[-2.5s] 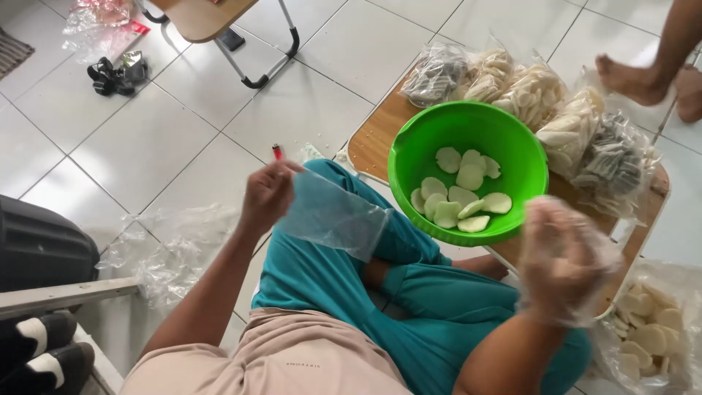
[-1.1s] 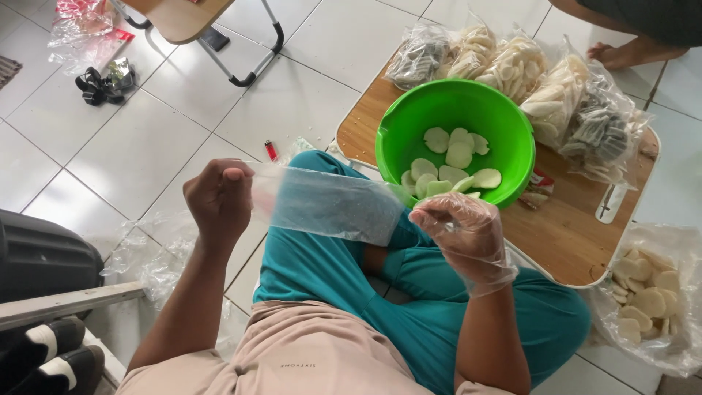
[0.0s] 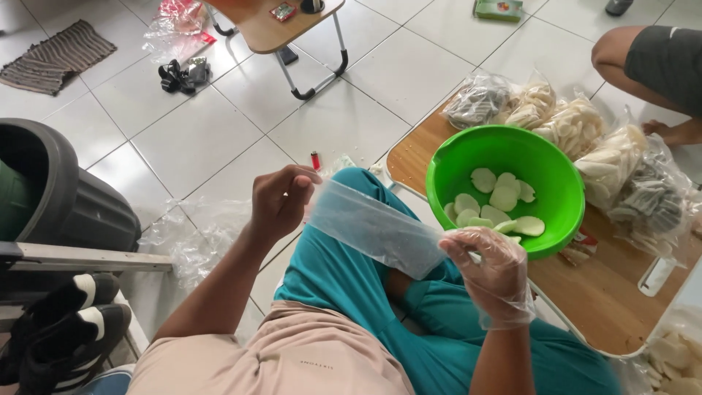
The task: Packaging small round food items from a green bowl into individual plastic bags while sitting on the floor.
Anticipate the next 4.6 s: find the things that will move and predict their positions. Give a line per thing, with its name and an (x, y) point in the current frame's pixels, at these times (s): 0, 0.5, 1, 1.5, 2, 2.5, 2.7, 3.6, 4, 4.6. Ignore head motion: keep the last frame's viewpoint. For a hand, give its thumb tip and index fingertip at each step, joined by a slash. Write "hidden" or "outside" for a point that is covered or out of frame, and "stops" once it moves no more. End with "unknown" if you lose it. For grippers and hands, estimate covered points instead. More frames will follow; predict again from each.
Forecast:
small clear plastic bag: (376, 228) (368, 208) (382, 235) (341, 224) (318, 177) (373, 209) (376, 212) (382, 205) (384, 205) (387, 217)
left hand: (304, 182)/(323, 182) (313, 183)/(325, 190) (362, 233)/(373, 231) (331, 188)/(338, 195) (287, 171)/(275, 161) (362, 231)/(368, 220) (367, 238)/(369, 229) (373, 231)/(380, 225) (374, 232)/(380, 226) (368, 231)/(364, 232)
right hand: (438, 240)/(447, 240) (508, 279)/(616, 272) (387, 257)/(392, 225) (381, 239)/(391, 240) (380, 239)/(384, 225) (377, 240)/(385, 220) (380, 234)/(384, 225) (386, 230)/(385, 228) (390, 222)/(390, 228) (384, 236)/(385, 234)

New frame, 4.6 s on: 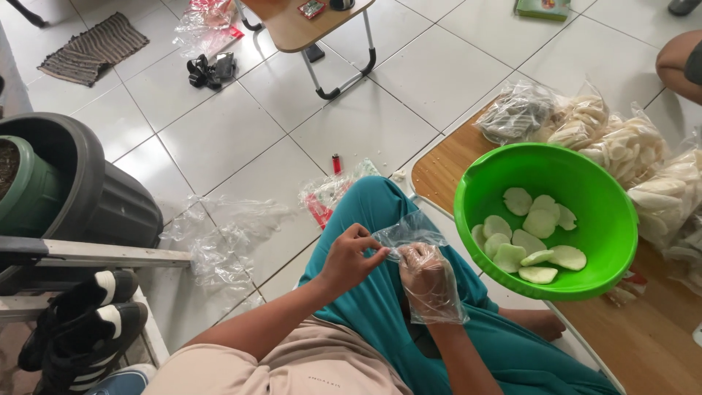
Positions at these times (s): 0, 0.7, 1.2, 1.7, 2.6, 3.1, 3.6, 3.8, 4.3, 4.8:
small clear plastic bag: (406, 236) (400, 224) (388, 233) (421, 238) (411, 251) (404, 248) (407, 233) (410, 232) (400, 227) (392, 234)
left hand: (384, 250)/(381, 250) (375, 237)/(381, 236) (369, 237)/(371, 243) (402, 252)/(403, 239) (390, 249)/(393, 234) (397, 256)/(403, 235) (397, 242)/(400, 225) (393, 235)/(402, 214) (387, 238)/(383, 223) (373, 234)/(379, 234)
right hand: (401, 254)/(402, 253) (410, 246)/(412, 243) (413, 251)/(419, 243) (431, 246)/(437, 248) (417, 263)/(416, 250) (414, 250)/(413, 249) (416, 248)/(419, 236) (421, 254)/(418, 243) (404, 246)/(413, 242) (412, 238)/(415, 252)

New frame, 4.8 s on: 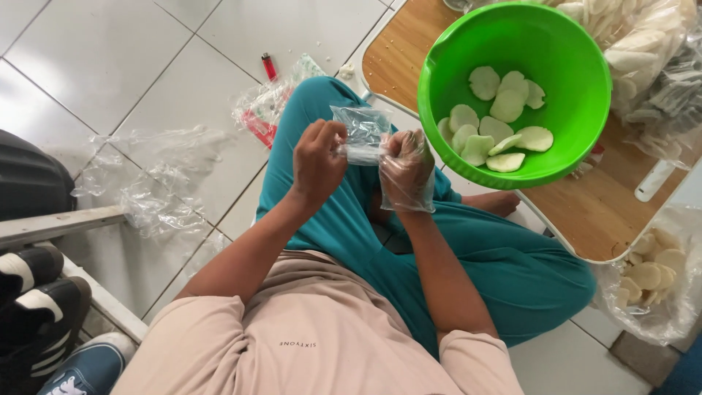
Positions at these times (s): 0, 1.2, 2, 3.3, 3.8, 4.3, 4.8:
small clear plastic bag: (361, 136) (364, 185) (355, 181) (386, 177) (396, 148) (374, 157) (372, 160)
left hand: (338, 140)/(345, 139) (351, 162)/(355, 161) (351, 164)/(348, 153) (386, 184)/(385, 175) (395, 168)/(405, 155) (401, 157)/(408, 139) (399, 144)/(404, 136)
right hand: (385, 136)/(390, 152) (365, 169)/(384, 162) (365, 176)/(361, 171) (372, 191)/(402, 114) (404, 152)/(437, 93) (425, 162)/(444, 132) (433, 174)/(447, 150)

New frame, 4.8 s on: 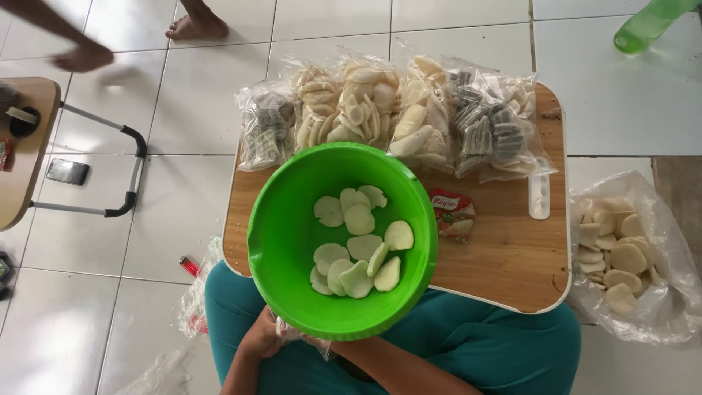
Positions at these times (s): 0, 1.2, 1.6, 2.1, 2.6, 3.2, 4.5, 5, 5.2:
small clear plastic bag: (290, 328) (260, 394) outside (242, 380) (267, 359) (266, 338) (276, 392) (277, 393) (282, 394)
left hand: (285, 326)/(299, 298) outside/(267, 383) outside/(245, 384) (235, 385)/(250, 367) (239, 373)/(275, 339) (254, 341)/(279, 318) (306, 394)/(284, 365) outside/(285, 382) outside
right hand: (363, 286)/(364, 255) outside/(254, 360) outside outside (361, 325)/(373, 304) (363, 279)/(357, 270) outside outside (304, 392)/(296, 386)

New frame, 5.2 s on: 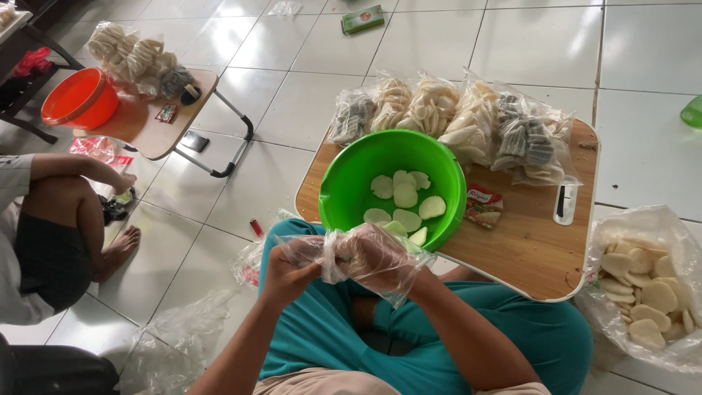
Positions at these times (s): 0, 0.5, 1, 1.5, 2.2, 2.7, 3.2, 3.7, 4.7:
small clear plastic bag: (320, 255) (315, 254) (300, 251) (280, 251) (287, 254) (282, 255) (286, 256) (280, 264) (279, 254)
left hand: (335, 263)/(324, 258) (331, 263)/(325, 257) (290, 253)/(301, 242) (266, 255)/(280, 240) (272, 253)/(288, 243) (268, 258)/(288, 246) (278, 265)/(295, 248) (295, 276)/(290, 264) (274, 256)/(285, 243)
right hand: (335, 262)/(330, 257) (332, 267)/(322, 260) (415, 174)/(408, 161) (378, 238)/(381, 226) (374, 231)/(378, 218) (373, 223)/(356, 215) (364, 222)/(350, 207) (287, 266)/(279, 254) (333, 228)/(329, 218)

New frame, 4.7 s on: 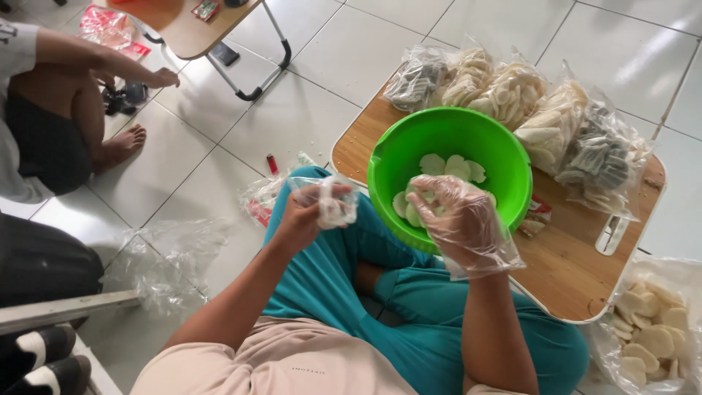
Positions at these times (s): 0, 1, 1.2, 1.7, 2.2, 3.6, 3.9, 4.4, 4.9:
small clear plastic bag: (329, 203) (314, 209) (316, 205) stops
round white food slice: (435, 218) (435, 218) (438, 227) (448, 219) (458, 200) (497, 146) (498, 144) (492, 149) (500, 147)
left hand: (325, 204)/(336, 194) (309, 205)/(319, 203) (312, 204)/(319, 204) (317, 202)/(323, 200) stops
right hand: (412, 196)/(412, 185) (432, 231)/(449, 217) (453, 228)/(451, 203) (453, 215)/(451, 213) (471, 199)/(453, 183) (494, 155)/(508, 154) (497, 154)/(504, 158) (490, 157)/(501, 159) (498, 154)/(509, 156)

